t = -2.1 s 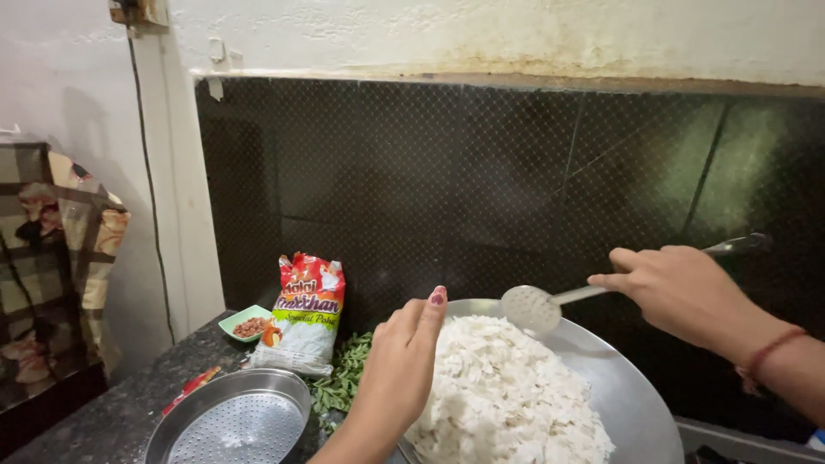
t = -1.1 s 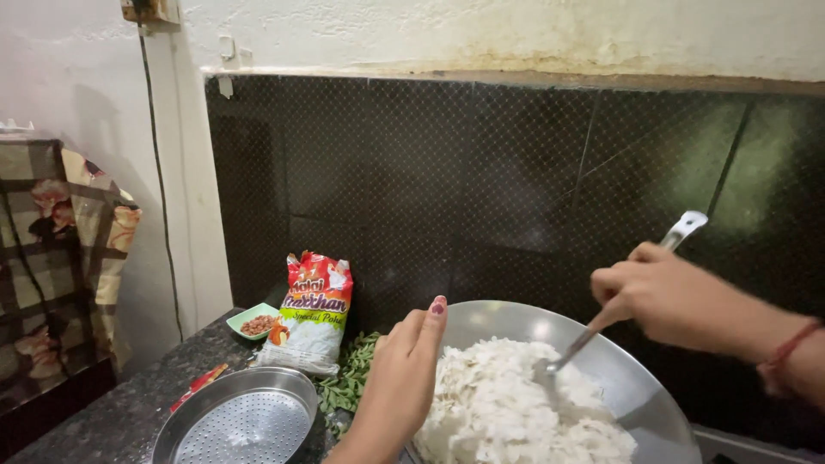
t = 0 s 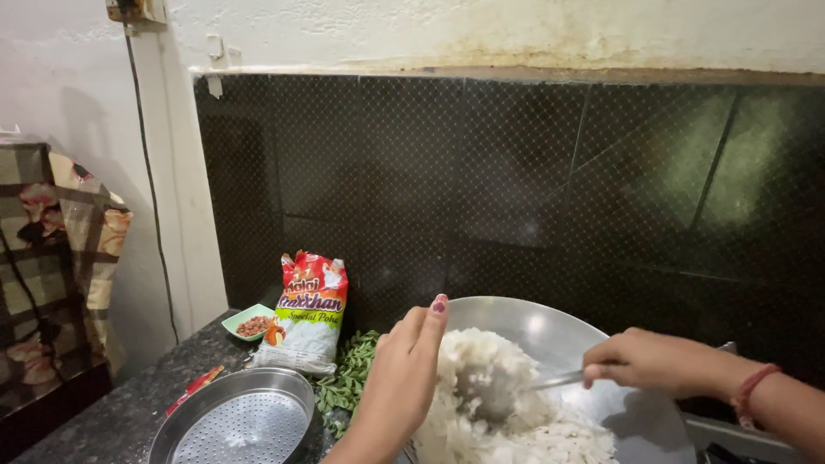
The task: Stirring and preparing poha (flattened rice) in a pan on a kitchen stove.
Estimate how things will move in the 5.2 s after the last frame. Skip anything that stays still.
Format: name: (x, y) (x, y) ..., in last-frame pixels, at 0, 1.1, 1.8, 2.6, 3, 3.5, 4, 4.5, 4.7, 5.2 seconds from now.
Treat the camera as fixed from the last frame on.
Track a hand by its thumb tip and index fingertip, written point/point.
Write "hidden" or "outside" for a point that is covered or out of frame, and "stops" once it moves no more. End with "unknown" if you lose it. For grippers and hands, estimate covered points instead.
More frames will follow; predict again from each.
long steel slotted spoon: (567, 378) (577, 395) (625, 350) (517, 322) (626, 331) (601, 279) (569, 389) (619, 323) (656, 320) (612, 417)
left hand: (436, 306)/(435, 340) (446, 303)/(448, 325) (440, 302)/(437, 339) (415, 301)/(420, 331) (419, 304)/(419, 338) (430, 304)/(429, 342) (433, 308)/(437, 317) (442, 305)/(440, 338) (451, 305)/(454, 318) (452, 302)/(452, 332)
right hand: (586, 374)/(593, 387) (602, 405)/(589, 399) (643, 347)/(643, 348) (554, 311)/(525, 315) (658, 312)/(631, 333) (642, 278)/(609, 276) (582, 396)/(575, 390) (645, 323)/(655, 341) (675, 331)/(669, 322) (630, 426)/(619, 424)

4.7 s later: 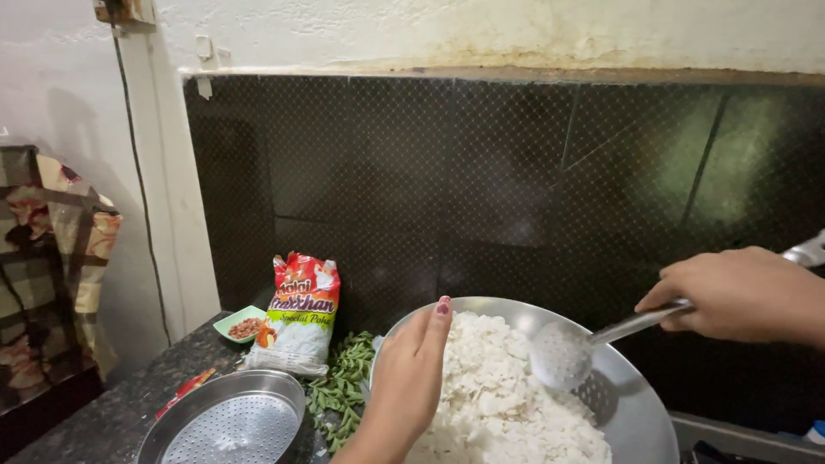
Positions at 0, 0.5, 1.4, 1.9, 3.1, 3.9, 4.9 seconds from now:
long steel slotted spoon: (644, 320) (603, 418) (523, 415) (548, 379) (485, 381) (516, 338) (485, 347)
left hand: (439, 305)/(444, 319) (440, 303)/(442, 333) (422, 297)/(426, 326) (424, 279)/(431, 313) (401, 265)/(422, 298) stops
right hand: (663, 330)/(658, 321) (620, 426)/(609, 424) (590, 431)/(524, 408) (639, 423)/(609, 410) (576, 434)/(562, 425) (627, 380)/(623, 378) (575, 391)/(583, 402)

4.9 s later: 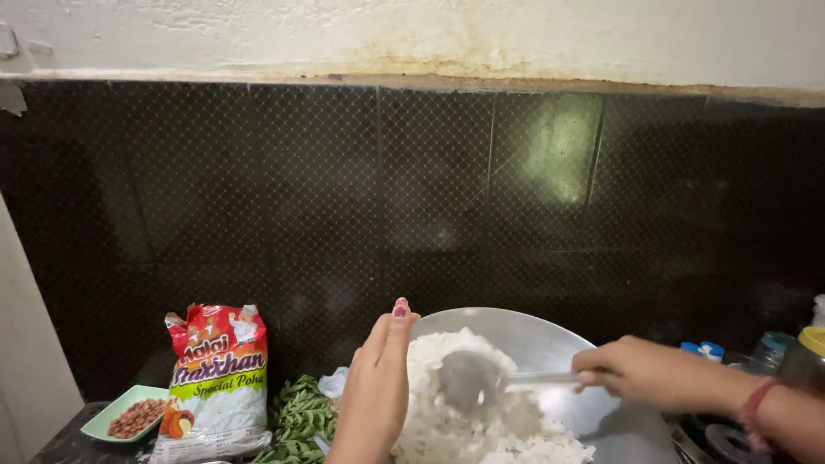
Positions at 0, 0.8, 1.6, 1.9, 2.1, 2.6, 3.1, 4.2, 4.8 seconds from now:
left hand: (399, 302)/(415, 330) (415, 298)/(427, 334) (495, 333)/(488, 330) (510, 344)/(514, 346) (510, 347)/(512, 346) (511, 355)/(510, 352) (507, 356)/(509, 360) (518, 360)/(523, 355) (509, 352)/(510, 365)
right hand: (579, 383)/(582, 390) (580, 377)/(570, 363) (496, 339)/(497, 332) (514, 346)/(515, 343) (520, 349)/(520, 342) (537, 356)/(526, 343) (520, 363)/(519, 354) (533, 352)/(525, 348) (525, 358)/(520, 354)

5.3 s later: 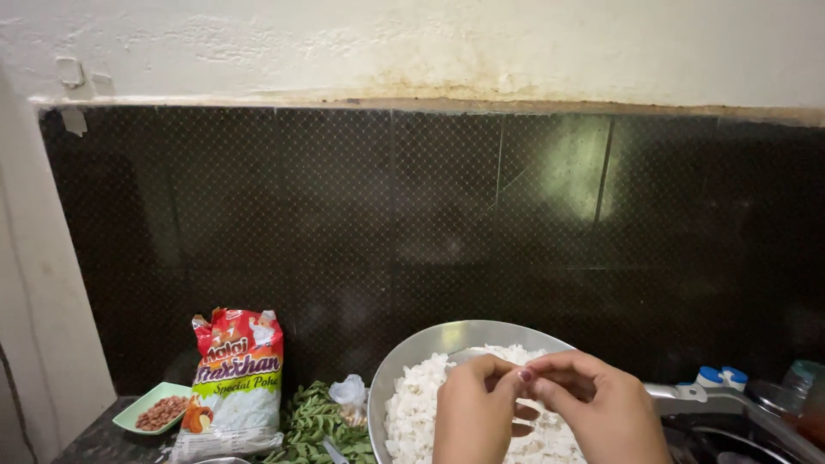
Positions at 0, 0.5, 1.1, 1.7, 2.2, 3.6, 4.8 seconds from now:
long steel slotted spoon: (559, 378) (559, 378) (559, 378) (559, 378) (559, 378) (693, 347) (653, 383)
left hand: (519, 366)/(525, 381) (514, 362)/(510, 378) (516, 375)/(516, 378) (505, 368)/(527, 377) (496, 369)/(498, 361) (537, 394)/(499, 359) (515, 394)/(494, 367)
right hand: (530, 373)/(529, 367) (531, 372)/(530, 364) (551, 362)/(545, 367) (564, 363)/(540, 371) (530, 371)/(539, 370) (618, 333)/(584, 321) (594, 368)/(598, 384)

